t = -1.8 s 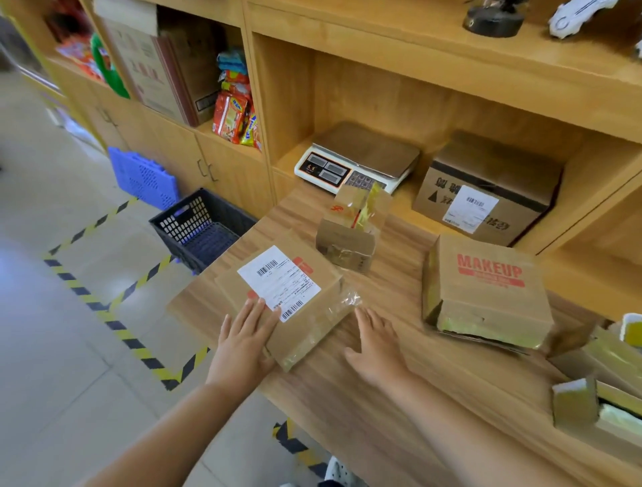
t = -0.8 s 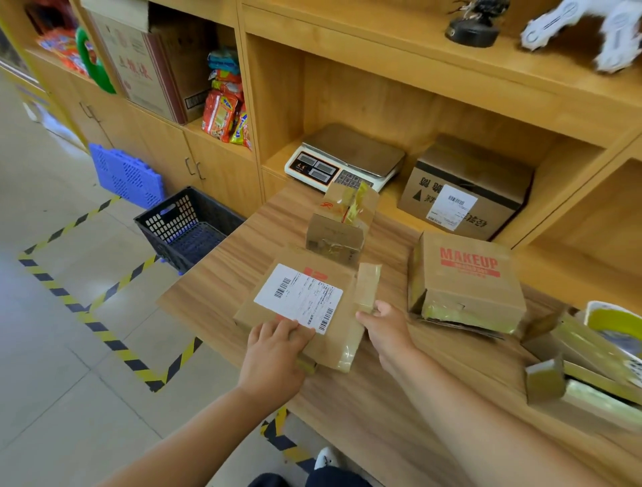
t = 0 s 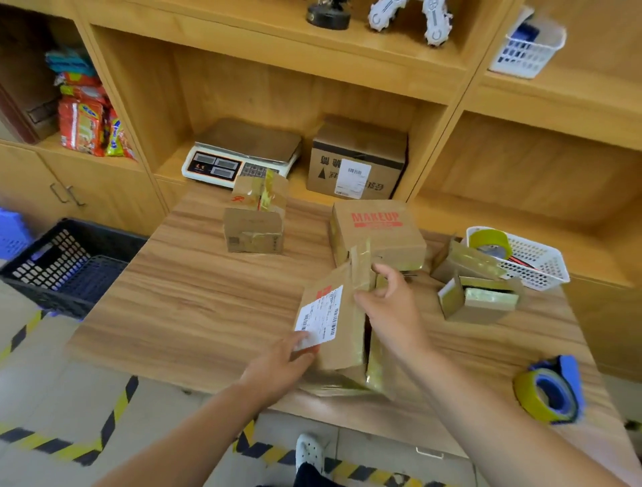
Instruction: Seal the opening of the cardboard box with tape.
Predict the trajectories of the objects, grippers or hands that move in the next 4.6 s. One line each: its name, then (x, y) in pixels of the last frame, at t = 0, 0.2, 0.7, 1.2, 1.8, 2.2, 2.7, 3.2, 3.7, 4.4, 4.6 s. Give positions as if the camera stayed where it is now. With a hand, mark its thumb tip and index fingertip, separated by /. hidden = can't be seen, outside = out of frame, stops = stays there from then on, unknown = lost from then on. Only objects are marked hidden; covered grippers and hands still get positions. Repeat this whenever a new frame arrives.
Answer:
cardboard box with white shipping label: (341, 326) (350, 342) (352, 339) (357, 350) (364, 329) (367, 321) (366, 320) (361, 313) (398, 320) stops
blue tape dispenser with tape roll: (550, 391) (550, 391) (550, 391) (550, 391) (550, 391) (550, 391) (550, 391) (550, 391) (550, 391) (533, 389) (529, 389)
left hand: (311, 352)/(310, 333) (342, 345)/(342, 327) (359, 368)/(325, 307) (340, 367)/(347, 307) (356, 290)/(366, 279) (367, 265)/(363, 272) (382, 310)/(366, 284) (389, 292)/(364, 276) (441, 299)/(404, 290) (470, 311)/(439, 295) (463, 309)/(438, 305)
right hand: (356, 294)/(365, 267) (349, 311)/(357, 280) (363, 335)/(380, 307) (386, 364)/(386, 346) (416, 314)/(421, 297) (419, 290)/(411, 282) (394, 289)/(396, 286) (423, 295)/(417, 292) (491, 335)/(483, 328) (556, 389)/(567, 372) (555, 392)/(579, 376)

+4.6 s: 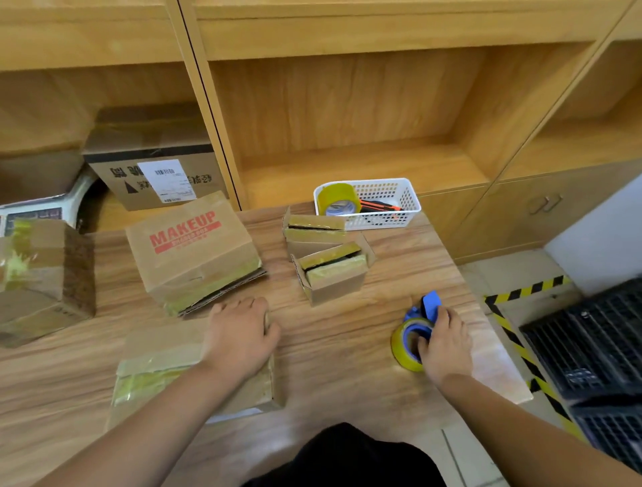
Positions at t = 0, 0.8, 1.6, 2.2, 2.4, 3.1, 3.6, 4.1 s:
blue tape dispenser with tape roll: (415, 333) (378, 329) (276, 304) (260, 295) (255, 295) (250, 284) (245, 278) (245, 243)
left hand: (277, 318)/(263, 316) (274, 313)/(264, 299) (209, 288)/(213, 301) (171, 276)/(174, 283) (171, 264)/(171, 276) (127, 232)/(133, 241) (114, 210)/(118, 227) (160, 238)/(154, 248)
right hand: (422, 342)/(440, 313) (388, 338)/(392, 314) (255, 325)/(267, 271) (256, 338)/(247, 262) (245, 335)/(245, 254) (257, 326)/(242, 246) (237, 322)/(250, 241) (249, 284)/(266, 222)

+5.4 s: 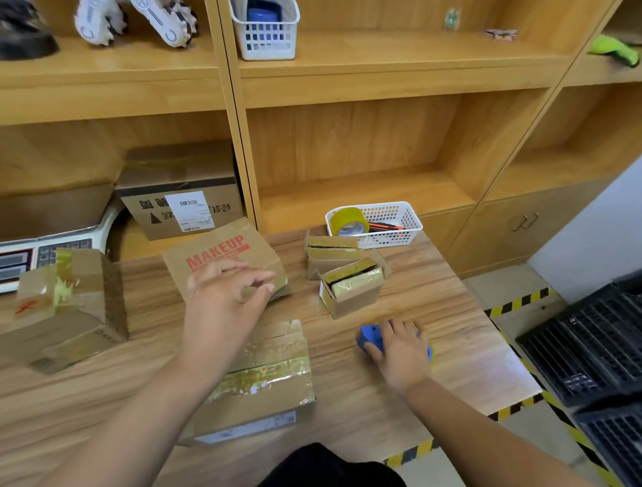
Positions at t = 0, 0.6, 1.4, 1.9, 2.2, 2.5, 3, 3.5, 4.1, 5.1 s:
blue tape dispenser with tape roll: (381, 341) (394, 349) stops
left hand: (269, 285)/(274, 276) (244, 287)/(250, 283) (245, 323)/(252, 329) (244, 342)/(243, 346) (247, 348)/(243, 350) (248, 347)/(243, 345) (247, 342)/(241, 350) (248, 351)/(240, 355) (263, 325)/(248, 333) (248, 314)/(247, 333)
right hand: (368, 338)/(379, 316) (292, 289)/(295, 293) (293, 321)/(292, 330) (291, 324)/(302, 298) (291, 330)/(302, 306) (291, 331)/(302, 308) (289, 326)/(302, 300) (292, 335)/(301, 308) (273, 331)/(296, 334) (304, 312)/(293, 326)

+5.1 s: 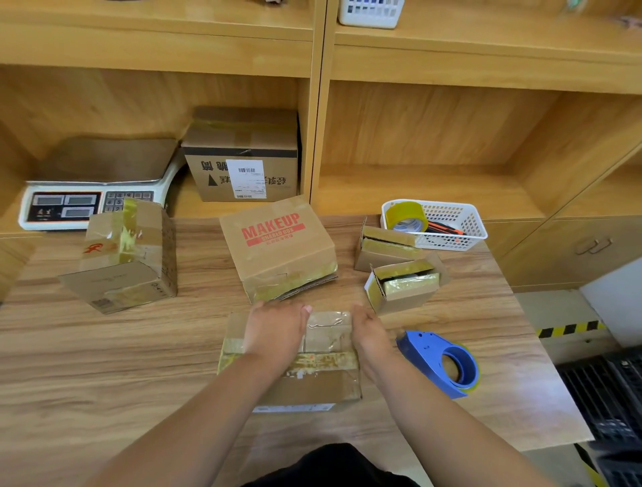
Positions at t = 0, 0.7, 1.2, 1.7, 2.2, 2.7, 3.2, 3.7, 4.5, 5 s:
cardboard box with white shipping label: (295, 362) (294, 362) (295, 362) (297, 362) (297, 366) (297, 366) (301, 370) (293, 376) (269, 383) (265, 392)
blue tape dispenser with tape roll: (439, 362) (439, 362) (439, 362) (439, 362) (439, 362) (439, 362) (457, 361) (444, 359) (359, 338) (302, 368)
left hand: (303, 300)/(297, 318) (304, 310)/(318, 304) (289, 306)/(292, 315) (296, 304)/(276, 327) (298, 309)/(274, 330) (287, 305)/(271, 325) (299, 325)/(282, 315) (307, 350)/(274, 312) (263, 342)/(245, 312) (251, 347)/(243, 326)
right hand: (356, 308)/(344, 320) (328, 311)/(320, 307) (343, 311)/(326, 316) (351, 303)/(329, 314) (355, 302)/(328, 320) (351, 306)/(340, 333) (411, 364)/(407, 351) (427, 371)/(439, 341) (379, 352)/(367, 319) (314, 393)/(316, 327)

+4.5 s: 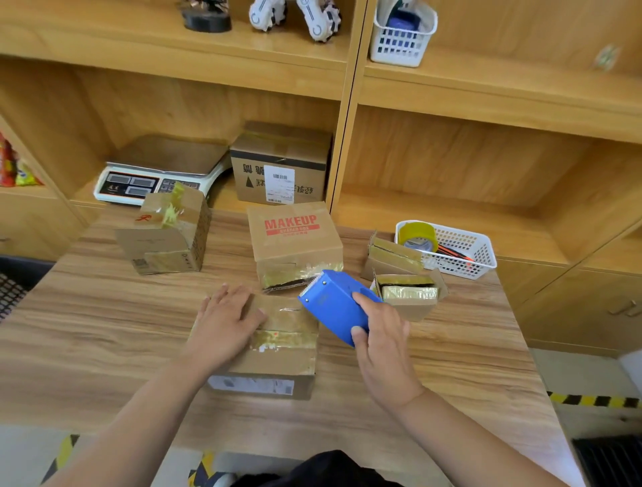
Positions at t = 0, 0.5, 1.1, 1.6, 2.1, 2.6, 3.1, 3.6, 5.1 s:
blue tape dispenser with tape roll: (339, 304) (285, 309) (244, 307) (251, 310) (209, 313) (212, 313) (220, 315) (225, 314) (301, 307)
left hand: (261, 304)/(252, 279) (247, 289)/(245, 272) (199, 287)/(199, 293) (155, 307)/(153, 310) (162, 313)/(161, 315) (173, 319)/(172, 322) (190, 328)/(196, 330) (197, 324)/(163, 319) (229, 288)/(229, 275)
right hand: (357, 325)/(352, 296) (292, 342)/(302, 283) (268, 325)/(250, 275) (267, 336)/(246, 277) (225, 342)/(205, 282) (222, 345)/(210, 279) (226, 340)/(217, 279) (231, 337)/(224, 279) (314, 338)/(291, 281)

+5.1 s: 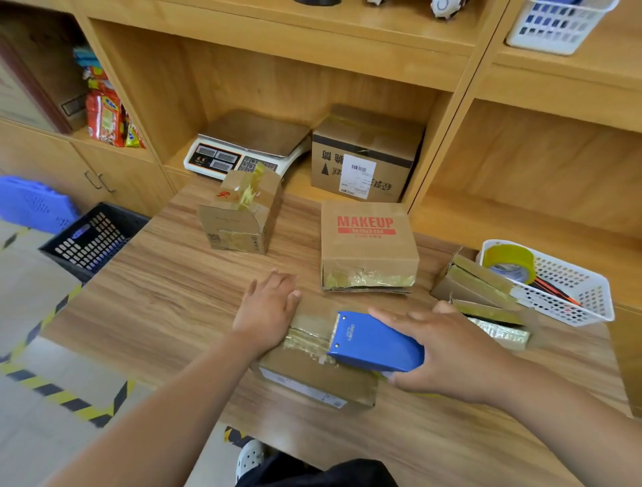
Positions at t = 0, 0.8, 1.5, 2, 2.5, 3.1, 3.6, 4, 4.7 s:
cardboard box with white shipping label: (313, 356) (321, 349) (302, 337) (291, 339) (213, 321) (203, 322) (200, 308) (206, 310) (208, 314)
blue tape dispenser with tape roll: (376, 343) (455, 377) (426, 377) (399, 347) (216, 276) (165, 264) (264, 288) (289, 308) (280, 314)
left hand: (294, 288)/(295, 272) (295, 289)/(296, 270) (379, 417)/(402, 325) (329, 384)/(351, 284) (168, 325)/(208, 243) (168, 303)/(190, 244) (151, 302)/(186, 238) (169, 306)/(188, 238) (205, 287)/(213, 238)
right hand: (383, 379)/(368, 307) (461, 409)/(447, 342) (427, 404)/(426, 343) (400, 380)/(396, 305) (218, 303)/(207, 232) (170, 290)/(150, 227) (271, 316)/(246, 254) (296, 338)/(273, 275) (282, 337)/(271, 280)

